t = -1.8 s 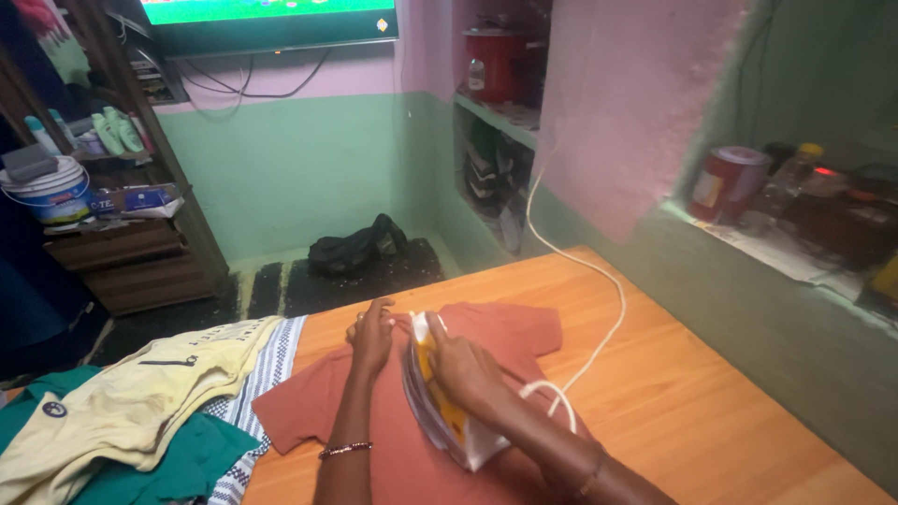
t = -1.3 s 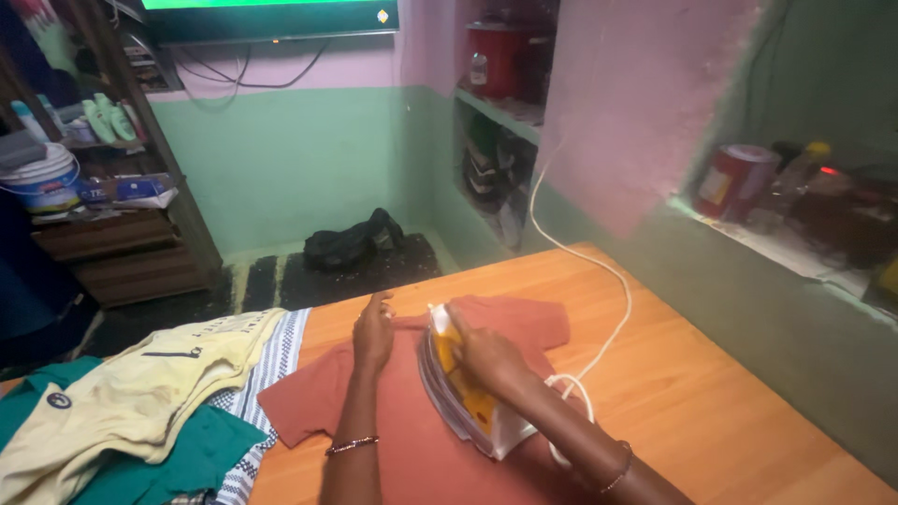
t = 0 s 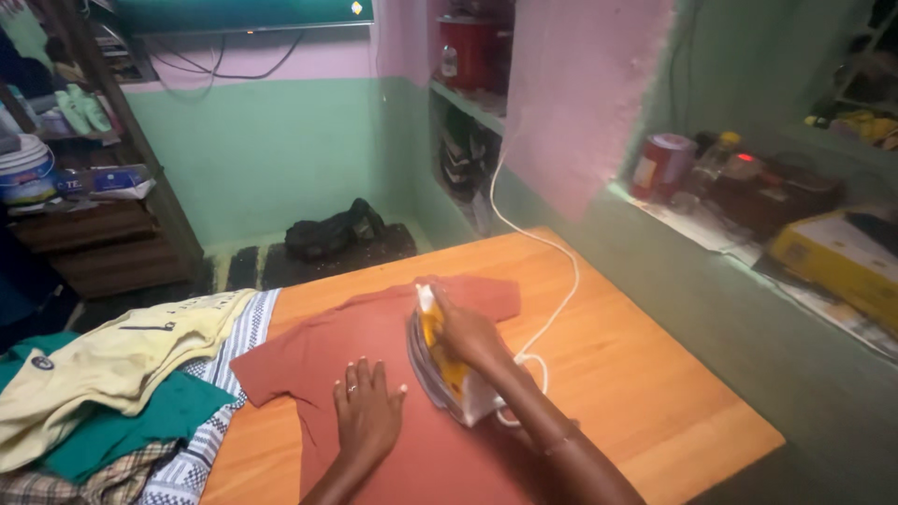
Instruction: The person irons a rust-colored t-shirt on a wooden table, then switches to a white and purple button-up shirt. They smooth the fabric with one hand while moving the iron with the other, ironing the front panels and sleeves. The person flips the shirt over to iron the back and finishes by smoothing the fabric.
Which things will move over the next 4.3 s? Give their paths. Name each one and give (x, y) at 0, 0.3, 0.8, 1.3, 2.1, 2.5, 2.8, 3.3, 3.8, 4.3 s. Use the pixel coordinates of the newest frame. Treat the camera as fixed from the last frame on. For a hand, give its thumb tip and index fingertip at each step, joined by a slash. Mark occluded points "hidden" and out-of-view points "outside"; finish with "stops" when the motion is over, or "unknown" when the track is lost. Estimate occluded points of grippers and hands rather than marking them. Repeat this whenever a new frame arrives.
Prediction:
yellow and white iron: (445, 356) (483, 410) (565, 384) (491, 397) (462, 373) (451, 343) (459, 370) (466, 343) (475, 314) (488, 308)
rust-colored t-shirt: (410, 414) (410, 414) (443, 428) (410, 438) stops
left hand: (402, 387)/(378, 357) (412, 416)/(382, 382) (422, 420)/(399, 382) (422, 379)/(402, 348) (408, 292)/(408, 294) (405, 343)/(403, 332) (409, 355)/(398, 327) (406, 363)/(397, 330) stops
right hand: (440, 330)/(438, 286) (476, 383)/(470, 331) (560, 359)/(562, 303) (481, 371)/(480, 325) (451, 338)/(465, 301) (439, 298)/(450, 281) (451, 334)/(458, 309) (457, 322)/(460, 286) (469, 297)/(462, 265) (484, 292)/(475, 261)

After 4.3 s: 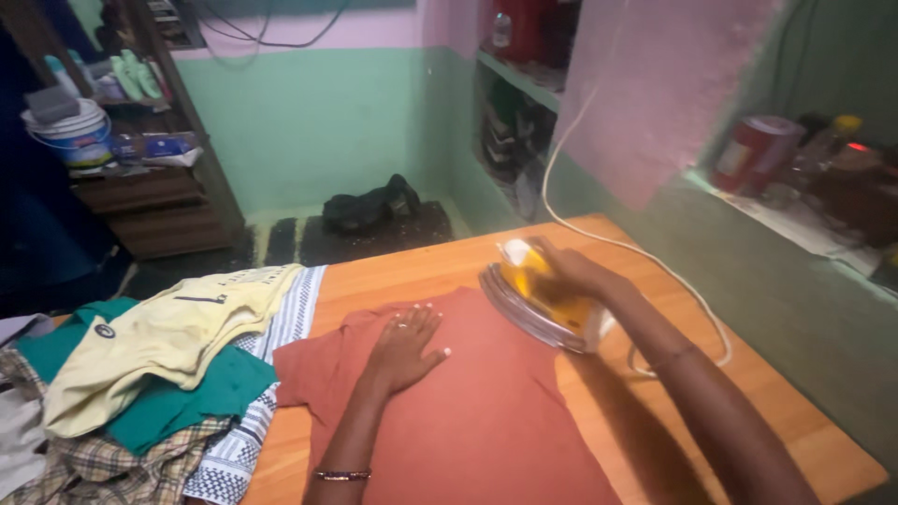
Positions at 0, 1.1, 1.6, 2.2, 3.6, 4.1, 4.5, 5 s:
yellow and white iron: (542, 296) (559, 314) (500, 367) (506, 397) (469, 390) (469, 444) (440, 394) (467, 446)
left hand: (447, 352)/(437, 314) (441, 353)/(428, 315) (423, 327)/(422, 306) (412, 320)/(406, 301) (347, 378)/(353, 356) (341, 365)/(355, 343) (343, 386)/(353, 362) (335, 405)/(341, 373)
right hand: (539, 278)/(531, 243) (551, 281)/(561, 234) (488, 329)/(492, 289) (495, 362)/(495, 319) (456, 375)/(433, 320) (460, 436)/(432, 383) (424, 371)/(418, 322) (467, 426)/(453, 358)

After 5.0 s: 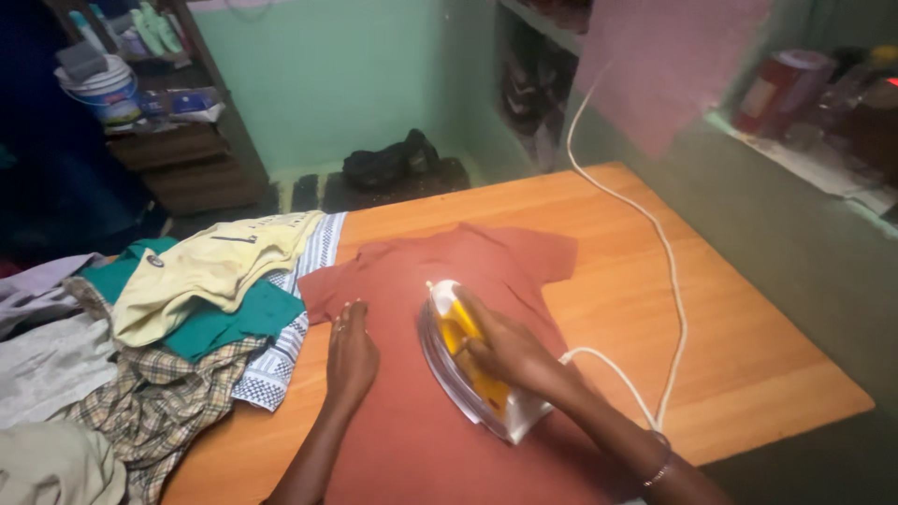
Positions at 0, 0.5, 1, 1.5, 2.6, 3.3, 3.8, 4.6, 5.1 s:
yellow and white iron: (471, 362) (455, 354) (473, 387) (454, 392) (466, 366) (430, 315) (410, 337) (377, 429) (486, 444)
left hand: (358, 332)/(362, 304) (351, 340)/(357, 310) (361, 338)/(366, 317) (344, 340)/(345, 308) (445, 331)/(434, 300) (423, 288)/(408, 269) (408, 322)/(388, 286) (327, 409)/(300, 385) (341, 442)/(304, 418)
right hand: (472, 345)/(460, 287) (452, 343)/(442, 284) (470, 373)/(457, 313) (448, 380)/(429, 316) (459, 354)/(469, 295) (421, 305)/(430, 267) (407, 326)/(405, 289) (362, 424)/(366, 352) (495, 444)/(483, 378)

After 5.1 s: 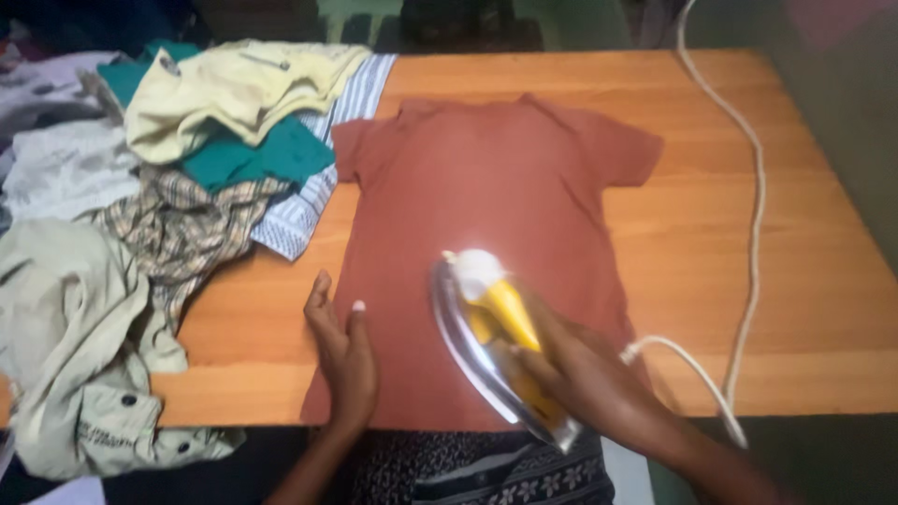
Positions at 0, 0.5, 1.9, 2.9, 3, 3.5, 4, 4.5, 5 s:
yellow and white iron: (502, 348) (548, 236) (546, 269) (538, 277) (537, 270) (515, 180) (501, 267) (469, 189) (543, 314)
left hand: (357, 309)/(324, 278) (399, 319)/(351, 274) (452, 218)/(428, 182) (445, 219)/(422, 183) (445, 218)/(420, 182) (436, 215)/(412, 183) (416, 207)/(402, 177) (400, 203)/(397, 171) (401, 203)/(394, 179)
right hand: (513, 350)/(516, 283) (555, 216)/(574, 173) (559, 249)/(575, 182) (538, 254)/(562, 186) (547, 241)/(552, 175) (512, 157)/(523, 98) (503, 253)/(507, 184) (467, 174)/(462, 112) (555, 303)/(562, 223)

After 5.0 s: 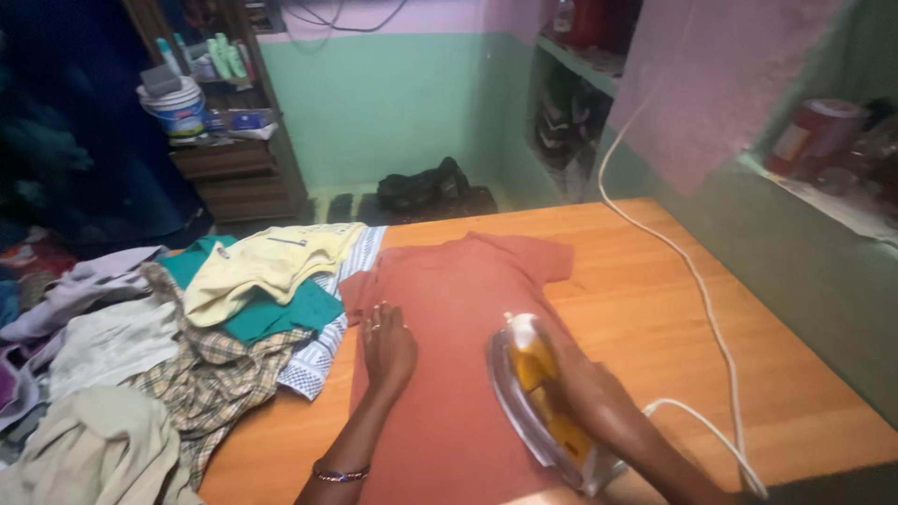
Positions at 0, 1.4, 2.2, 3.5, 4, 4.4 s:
yellow and white iron: (544, 403) (508, 339) (655, 268) (708, 325) stops
left hand: (404, 328)/(396, 308) (408, 325)/(401, 305) (407, 324)/(401, 303) (427, 386)/(406, 374) (378, 489)/(344, 425) (379, 436)/(362, 430)
right hand: (551, 388)/(542, 320) (504, 321)/(493, 269) (671, 271)/(709, 239) (684, 423)/(707, 400) (591, 416)/(612, 409) (581, 357)/(597, 363)

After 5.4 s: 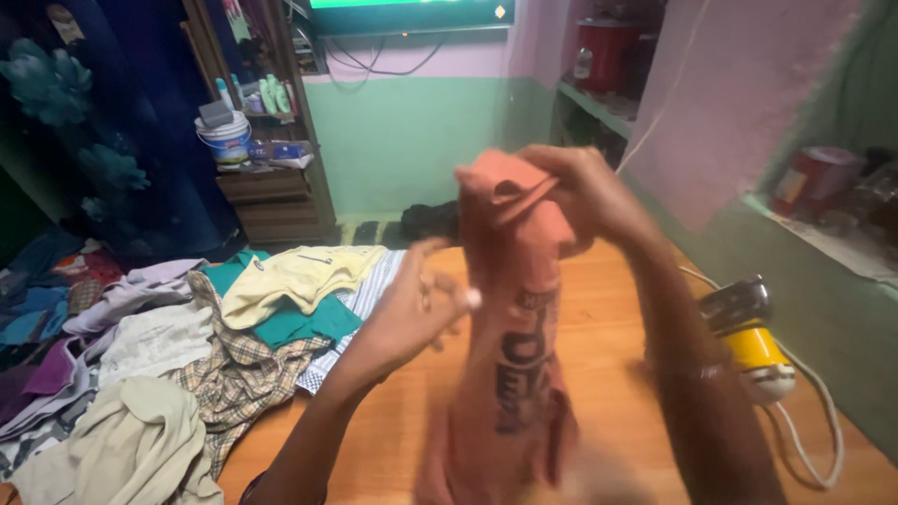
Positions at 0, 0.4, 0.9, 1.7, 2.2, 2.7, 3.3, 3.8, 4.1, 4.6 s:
rust-colored t-shirt: (516, 316) (494, 256) (322, 243) (346, 288) stops
white and purple button-up shirt: (126, 297) (126, 297) (126, 297) (99, 277) (139, 264) (199, 195) (461, 146) (575, 289) (592, 315) (605, 227)
left hand: (474, 298)/(444, 240) (463, 244)/(471, 256) (278, 215)/(266, 223) (136, 325)/(117, 306) (143, 300)/(142, 303) (181, 214)/(157, 183) (433, 145)/(424, 66) (528, 169)/(551, 147) (525, 187)/(546, 171) (393, 118)/(375, 115)
right hand: (532, 184)/(513, 152) (492, 146)/(477, 110) (336, 295)/(318, 276) (357, 368)/(356, 337) (363, 368)/(358, 342) (368, 367)/(364, 341) (467, 227)/(491, 197) (595, 299)/(544, 252) (569, 261)/(555, 230) (786, 164)/(765, 163)

